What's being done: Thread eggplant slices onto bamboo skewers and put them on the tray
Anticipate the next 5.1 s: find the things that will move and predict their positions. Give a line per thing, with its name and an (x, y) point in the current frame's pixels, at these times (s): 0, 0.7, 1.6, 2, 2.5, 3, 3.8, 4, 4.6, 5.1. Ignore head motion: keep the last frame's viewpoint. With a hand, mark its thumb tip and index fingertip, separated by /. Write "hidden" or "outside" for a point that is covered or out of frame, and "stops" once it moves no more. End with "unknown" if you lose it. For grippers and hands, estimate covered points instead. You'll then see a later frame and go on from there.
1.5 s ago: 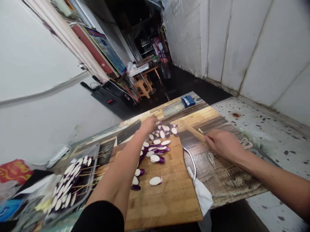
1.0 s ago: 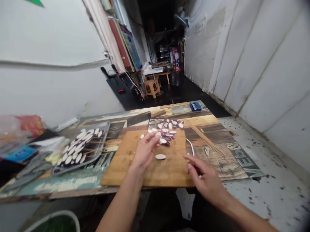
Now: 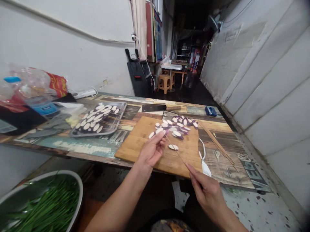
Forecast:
bamboo skewer: (180, 157) (182, 157) (184, 159) (185, 159) (185, 157) (195, 155) (195, 158) (194, 161) (190, 162) (190, 159)
eggplant slice: (164, 133) (165, 132) (170, 135) (172, 137) (177, 135) (193, 150) (196, 166) (195, 169) stops
eggplant slice: (173, 147) (173, 147) (173, 147) (173, 147) (173, 147) (173, 147) (175, 141) (177, 140) (173, 140) (174, 138)
left hand: (163, 133)/(164, 131) (165, 133)/(165, 131) (172, 137)/(171, 133) (174, 138)/(173, 135) (178, 137)/(177, 133) (194, 152)/(193, 150) (180, 143)/(176, 140) (180, 141)/(178, 138) (177, 137)/(177, 134) (179, 143)/(179, 134)
right hand: (193, 177)/(186, 164) (194, 178)/(187, 164) (196, 179)/(187, 167) (197, 178)/(188, 166) (194, 172)/(186, 162) (196, 158)/(190, 160) (202, 170)/(198, 175) (201, 173)/(196, 176) (199, 176)/(193, 176) (200, 174)/(194, 173)

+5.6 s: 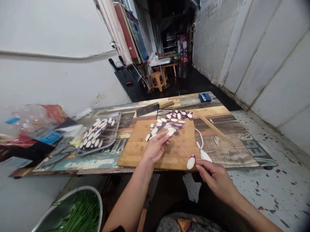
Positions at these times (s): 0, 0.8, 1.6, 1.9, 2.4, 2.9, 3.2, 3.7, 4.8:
bamboo skewer: (186, 153) (187, 152) (187, 153) (188, 154) (186, 152) (185, 151) (184, 146) (188, 154) (195, 150)
eggplant slice: (191, 162) (190, 161) (190, 162) (190, 162) (188, 160) (185, 156) (182, 149) (187, 156) (194, 153)
eggplant slice: (170, 133) (170, 133) (170, 133) (171, 135) (171, 134) (173, 135) (180, 139) (184, 146) (192, 144)
left hand: (170, 136)/(170, 132) (169, 136)/(170, 133) (169, 137)/(170, 133) (170, 138)/(171, 134) (171, 138)/(171, 135) (172, 139)/(172, 137) (180, 143)/(178, 139) (185, 147)/(184, 147) (176, 134)/(175, 127)
right hand: (198, 166)/(193, 166) (197, 164)/(192, 164) (197, 165)/(192, 164) (197, 165)/(191, 164) (195, 162)/(188, 163) (192, 159)/(185, 157) (189, 152)/(182, 150) (195, 161)/(187, 157) (202, 159)/(195, 155)

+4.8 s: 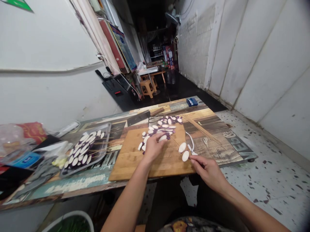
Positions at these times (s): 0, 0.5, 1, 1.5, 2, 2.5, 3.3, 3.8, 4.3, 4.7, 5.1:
bamboo skewer: (186, 153) (181, 155) (181, 155) (182, 155) (182, 156) (181, 154) (184, 149) (190, 149) (182, 155) (182, 156) (180, 158)
eggplant slice: (186, 156) (183, 159) (182, 158) (183, 158) (184, 159) (182, 158) (185, 152) (191, 152) (184, 159) (184, 160) (183, 162)
eggplant slice: (182, 148) (179, 151) (178, 150) (179, 150) (180, 151) (178, 149) (182, 144) (188, 144) (180, 150) (179, 151) (178, 153)
eggplant slice: (163, 137) (162, 138) (161, 136) (162, 136) (162, 136) (163, 137) (176, 141) (183, 142) (174, 148) (173, 149) (172, 152)
left hand: (167, 140)/(166, 133) (162, 138)/(163, 135) (161, 137)/(161, 136) (162, 136)/(162, 134) (163, 136)/(163, 135) (164, 137)/(163, 136) (163, 137)/(162, 133) (167, 141)/(164, 135) (166, 140)/(166, 138) (163, 139)/(162, 137) (164, 139)/(163, 134)
right hand: (193, 161)/(187, 158) (190, 163)/(184, 160) (191, 163)/(183, 159) (191, 164)/(184, 160) (192, 164)/(185, 161) (190, 163)/(182, 159) (191, 157)/(185, 153) (198, 158)/(192, 154) (192, 165)/(184, 161) (191, 165)/(184, 161) (191, 167)/(184, 163)

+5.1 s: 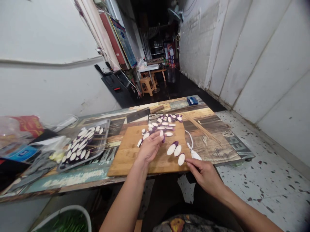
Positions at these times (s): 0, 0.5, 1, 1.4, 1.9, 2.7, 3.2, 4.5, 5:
bamboo skewer: (180, 155) (180, 154) (179, 154) (179, 154) (179, 155) (179, 152) (193, 146) (193, 158) (181, 152)
eggplant slice: (182, 159) (182, 159) (181, 158) (180, 158) (181, 159) (180, 156) (193, 149) (191, 154) (182, 155)
eggplant slice: (178, 150) (178, 150) (177, 150) (177, 149) (177, 151) (177, 147) (191, 141) (185, 148) (177, 146)
eggplant slice: (172, 149) (172, 148) (171, 148) (171, 148) (171, 149) (171, 145) (186, 138) (179, 145) (171, 145)
eggplant slice: (162, 135) (162, 132) (162, 132) (162, 132) (164, 134) (172, 136) (186, 132) (174, 138) (169, 136)
eggplant slice: (169, 134) (169, 134) (169, 134) (169, 134) (169, 134) (169, 134) (169, 134) (166, 139) (165, 139)
left hand: (164, 136)/(163, 131) (161, 134)/(162, 133) (160, 133)/(162, 135) (161, 133)/(161, 136) (164, 135)/(164, 138) (172, 138)/(173, 142) (165, 134)/(167, 130) (165, 137)/(165, 136) (168, 138)/(171, 137)
right hand: (190, 164)/(183, 160) (190, 164)/(183, 159) (189, 163)/(182, 159) (189, 164)/(181, 158) (189, 164)/(181, 159) (188, 161)/(181, 156) (200, 155)/(195, 152) (197, 160)/(194, 165) (190, 161)/(183, 156)

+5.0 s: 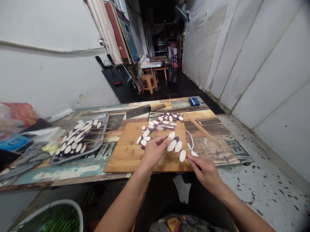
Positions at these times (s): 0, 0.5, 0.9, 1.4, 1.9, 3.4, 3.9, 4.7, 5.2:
bamboo skewer: (182, 153) (182, 160) (182, 159) (182, 158) (183, 158) (213, 175) (215, 174) (191, 153) (192, 154)
eggplant slice: (183, 155) (184, 166) (184, 164) (184, 163) (185, 164) (210, 185) (210, 188) (190, 155) (193, 156)
eggplant slice: (178, 146) (179, 155) (179, 153) (179, 152) (180, 153) (207, 179) (197, 162) (187, 145) (188, 148)
eggplant slice: (172, 145) (172, 154) (172, 151) (172, 151) (172, 151) hidden hidden (181, 143) (182, 147)
eggplant slice: (171, 136) (151, 130) (158, 132) (161, 132) (163, 133) (189, 179) (195, 183) (180, 136) (180, 140)
left hand: (170, 138)/(173, 137) (154, 132)/(156, 134) (159, 133)/(161, 134) (161, 133)/(162, 135) (163, 134)/(164, 136) (186, 187)/(198, 175) (192, 193)/(204, 176) (162, 144)/(163, 139) (164, 143)/(164, 140)
right hand: (191, 163)/(183, 157) (194, 172)/(185, 164) (195, 172)/(186, 163) (194, 171)/(186, 162) (195, 172)/(186, 163) (211, 178)/(203, 178) (211, 177)/(202, 179) (198, 160)/(193, 155) (201, 161)/(194, 160)

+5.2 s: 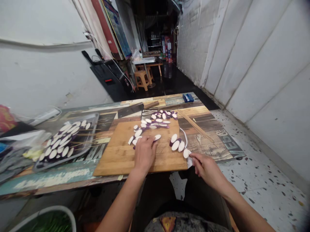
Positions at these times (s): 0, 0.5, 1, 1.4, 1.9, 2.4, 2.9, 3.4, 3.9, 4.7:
bamboo skewer: (186, 151) (189, 148) (190, 148) (192, 147) (191, 148) (186, 149) (169, 155) stops
eggplant slice: (186, 153) (189, 150) (190, 150) (192, 148) (192, 149) (187, 150) (171, 157) (170, 160) stops
eggplant slice: (181, 146) (185, 141) (187, 142) (187, 141) (186, 142) (181, 143) (166, 151) stops
eggplant slice: (176, 145) (179, 141) (181, 141) (182, 138) (182, 139) (177, 141) (162, 148) (158, 149) stops
eggplant slice: (173, 139) (177, 134) (179, 134) (180, 133) (179, 133) (174, 134) (158, 141) stops
eggplant slice: hidden hidden hidden hidden hidden (119, 140) (129, 137) (141, 136) stops
left hand: (157, 142)/(157, 138) (157, 122)/(157, 121) (164, 119)/(165, 116) (155, 121)/(156, 119) (151, 127)/(154, 123) (121, 142)/(124, 137) (129, 138)/(127, 137) (142, 137)/(141, 134) (142, 138)/(142, 137) (142, 137)/(141, 137)
right hand: (194, 159)/(188, 157) (196, 155)/(192, 153) (199, 154)/(194, 153) (197, 154)/(192, 152) (197, 156)/(194, 153) (191, 157)/(189, 154) (177, 164)/(175, 166) (177, 166)/(171, 164) stops

